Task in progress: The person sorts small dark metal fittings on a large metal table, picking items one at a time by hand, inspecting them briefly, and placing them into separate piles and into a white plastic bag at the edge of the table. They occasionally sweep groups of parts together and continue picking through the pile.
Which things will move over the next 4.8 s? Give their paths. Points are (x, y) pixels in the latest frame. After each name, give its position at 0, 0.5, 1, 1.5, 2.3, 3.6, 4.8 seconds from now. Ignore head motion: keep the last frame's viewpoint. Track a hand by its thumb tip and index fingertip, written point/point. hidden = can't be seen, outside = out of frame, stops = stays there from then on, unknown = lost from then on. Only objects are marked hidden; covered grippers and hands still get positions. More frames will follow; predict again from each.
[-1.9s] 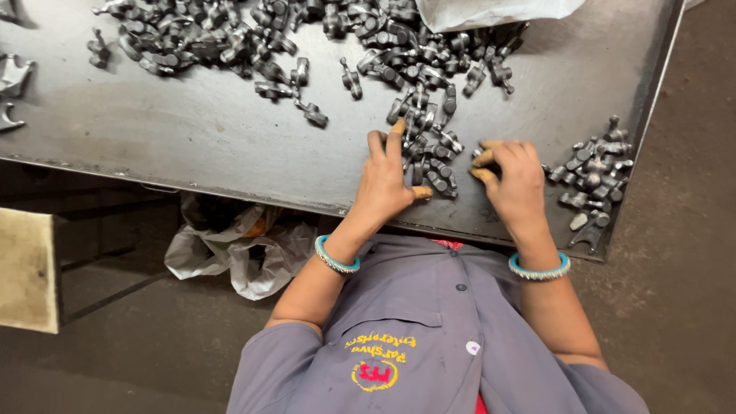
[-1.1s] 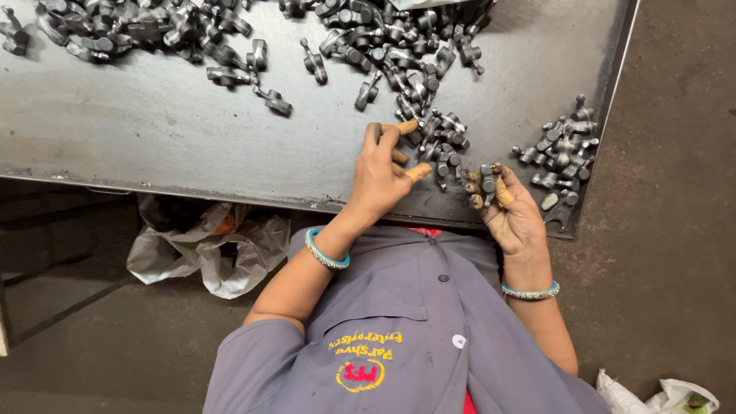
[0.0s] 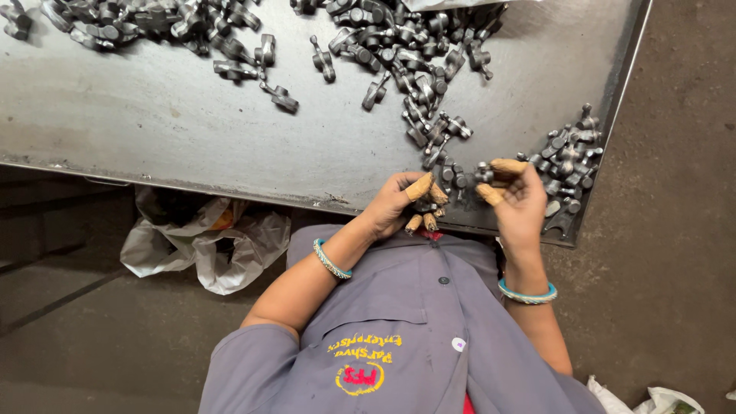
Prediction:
left hand: (427, 179)/(439, 193) (432, 179)/(450, 180) (428, 177)/(444, 186) (422, 177)/(439, 187) (426, 178)/(444, 184) (415, 165)/(443, 168) (427, 181)/(439, 172)
right hand: (482, 186)/(496, 165) (496, 188)/(485, 170) (464, 193)/(482, 168) (485, 185)/(497, 165) (499, 184)/(503, 175) (499, 179)/(490, 164) (491, 169)/(481, 153)

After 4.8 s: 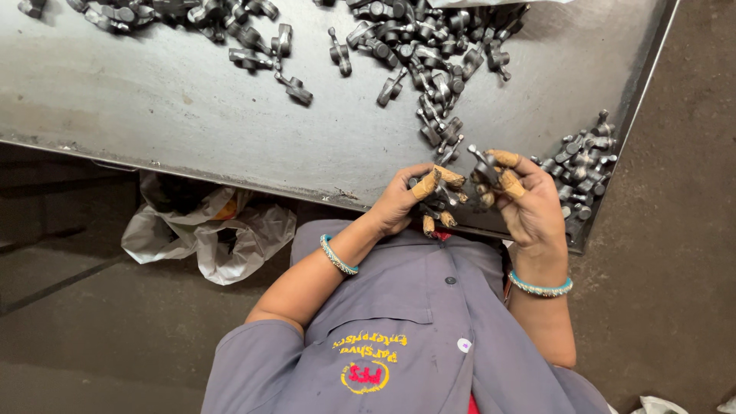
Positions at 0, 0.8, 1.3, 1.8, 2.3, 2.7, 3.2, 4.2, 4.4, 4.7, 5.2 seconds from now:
handful of dark metal fittings: (438, 199) (480, 90) hidden hidden hidden hidden hidden hidden hidden hidden hidden
handful of dark metal fittings: hidden hidden hidden hidden hidden hidden hidden hidden (406, 165) (410, 170) (417, 178)
small dark metal fitting: hidden hidden hidden hidden (468, 183) (476, 185) (489, 185) hidden hidden hidden hidden
small dark metal fitting: hidden hidden hidden hidden hidden hidden hidden hidden (468, 171) (463, 198) (480, 193)
left hand: (435, 181)/(447, 172) (471, 36)/(508, 48) (480, 71)/(474, 23) (342, 39)/outside (355, 77)/(335, 3) (383, 139)/(357, 71) (415, 187)/(403, 112) (423, 156)/(436, 160) (429, 169)/(425, 146) (431, 180)/(425, 138) (435, 188)/(433, 152)
right hand: (502, 172)/(491, 155) (493, 192)/(496, 169) (481, 184)/(488, 162) (430, 180)/(431, 132) (451, 196)/(454, 166) (454, 190)/(476, 162) (500, 190)/(502, 169) (473, 178)/(482, 156) (469, 180)/(473, 157) (459, 209)/(471, 182) (486, 203)/(498, 184)

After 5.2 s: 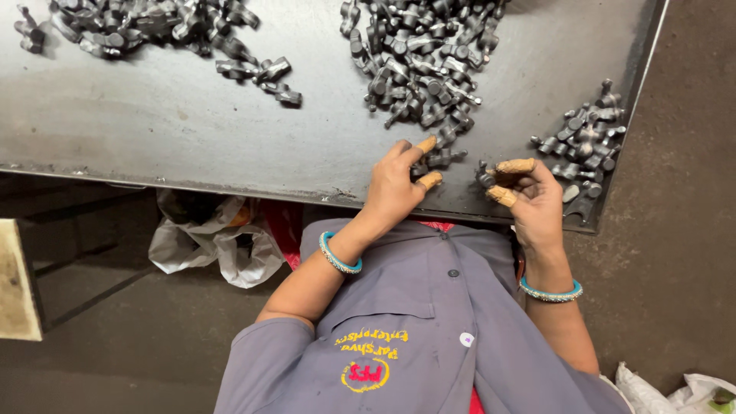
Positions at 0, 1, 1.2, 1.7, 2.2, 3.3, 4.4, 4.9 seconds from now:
handful of dark metal fittings: (420, 169) (411, 182) (422, 186) (432, 189) (426, 184) (444, 181) (440, 181) (435, 173)
small dark metal fitting: hidden (468, 167) (491, 171) hidden hidden hidden hidden hidden
small dark metal fitting: hidden hidden hidden hidden hidden (477, 117) (481, 174) hidden
left hand: (439, 177)/(433, 141) (401, 146)/(431, 169) (414, 150)/(449, 172) (421, 153)/(455, 171) (407, 150)/(447, 173) (430, 164)/(455, 159) (428, 171)/(450, 160) (442, 159)/(457, 139)
right hand: (493, 188)/(504, 167) (462, 177)/(476, 150) (506, 169)/(496, 155) (476, 161)/(481, 150) (471, 153)/(485, 131) (472, 132)/(487, 115) (496, 176)/(486, 156) (488, 172)/(496, 154)

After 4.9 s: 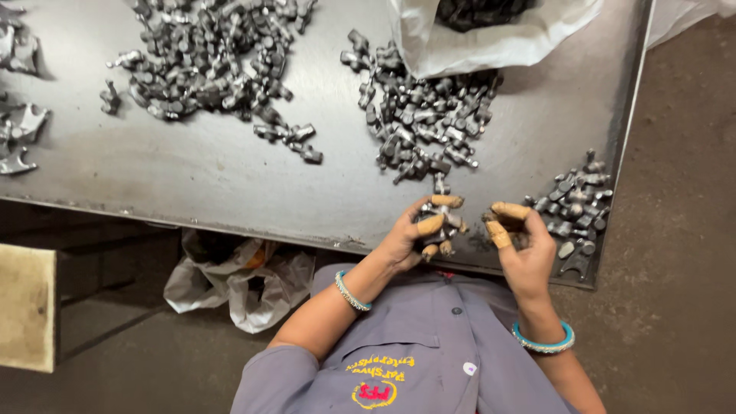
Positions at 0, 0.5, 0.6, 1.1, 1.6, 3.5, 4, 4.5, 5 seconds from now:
pile of dark metal fittings: (213, 55) (213, 55) (213, 55) (213, 55) (202, 59) (332, 143) (340, 158) (336, 157) (334, 159)
right hand: (489, 225)/(496, 209) (497, 227)/(504, 220) (500, 223)/(506, 217) (503, 202)/(511, 201) (509, 207)/(522, 206) unknown

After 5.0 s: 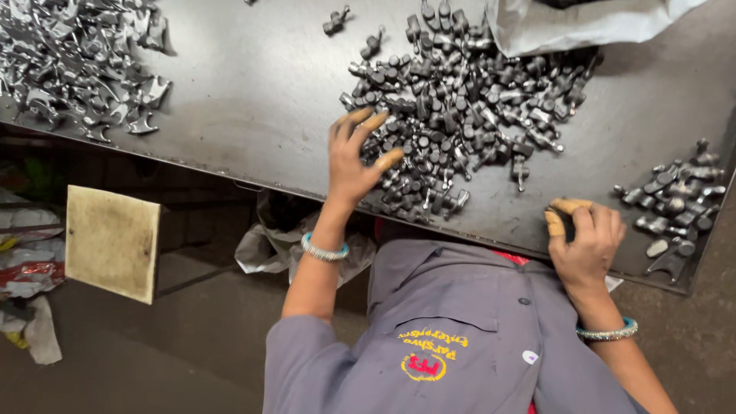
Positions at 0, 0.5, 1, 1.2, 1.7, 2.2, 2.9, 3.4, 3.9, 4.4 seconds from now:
handful of dark metal fittings: hidden hidden hidden hidden hidden hidden hidden (490, 236) (490, 206) (506, 220)
pile of dark metal fittings: (414, 132) (405, 119) (396, 98) stops
small dark metal fitting: hidden hidden (502, 219) (511, 219) (505, 223) (502, 230) (535, 226) hidden hidden hidden
small dark metal fitting: hidden hidden hidden hidden hidden (524, 205) (524, 205) (524, 205) (557, 211) (558, 220)
left hand: (404, 155)/(383, 112) (411, 222)/(371, 147) (460, 206)/(410, 137) (482, 194)/(432, 121) (466, 198)/(455, 156) (494, 205)/(488, 193) (509, 216)/(507, 216) (503, 204)/(512, 216) (498, 218)/(494, 194) (542, 232)/(536, 221)
right hand: (548, 215)/(558, 211) (453, 228)/(444, 201) (493, 231)/(508, 207) (513, 233)/(528, 209) (511, 237)/(517, 210) (512, 244)/(517, 228) (562, 219)/(547, 215) (530, 232)/(532, 216) (553, 221)/(556, 206) (576, 225)/(579, 204)

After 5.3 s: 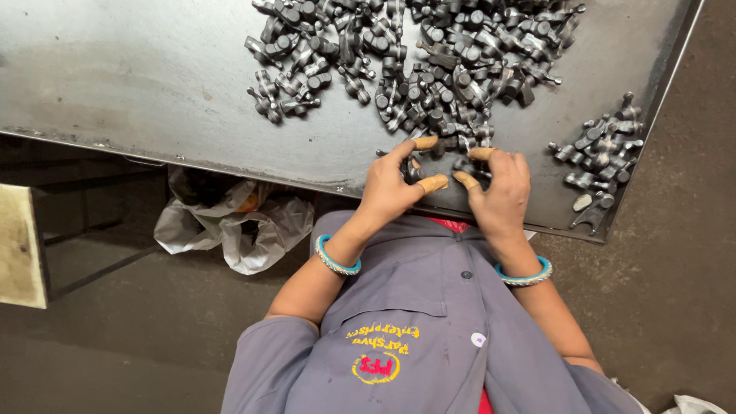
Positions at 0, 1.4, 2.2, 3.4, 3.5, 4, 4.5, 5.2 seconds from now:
handful of dark metal fittings: (411, 169) (414, 172) (426, 190) (426, 189) (427, 190) (433, 190) (434, 194) (441, 194)
small dark metal fitting: hidden (477, 147) (492, 172) hidden hidden hidden hidden hidden
small dark metal fitting: hidden hidden (461, 159) (466, 168) (476, 171) (478, 181) hidden hidden
small dark metal fitting: hidden hidden (487, 133) (487, 133) (487, 133) (487, 133) (491, 133) (470, 183)
left hand: (443, 182)/(434, 147) (438, 176)/(438, 154) (457, 198)/(455, 171) (418, 156)/(445, 167) (420, 157)/(447, 168) (427, 160)/(456, 166) (426, 159)/(454, 170) (434, 168)/(465, 162)
right hand: (462, 176)/(477, 156) (474, 159)/(484, 138) (500, 182)/(507, 168) (470, 183)/(486, 167) (479, 182)/(494, 164) (496, 189)/(495, 166) (493, 145)/(505, 124) (490, 184)/(478, 171)

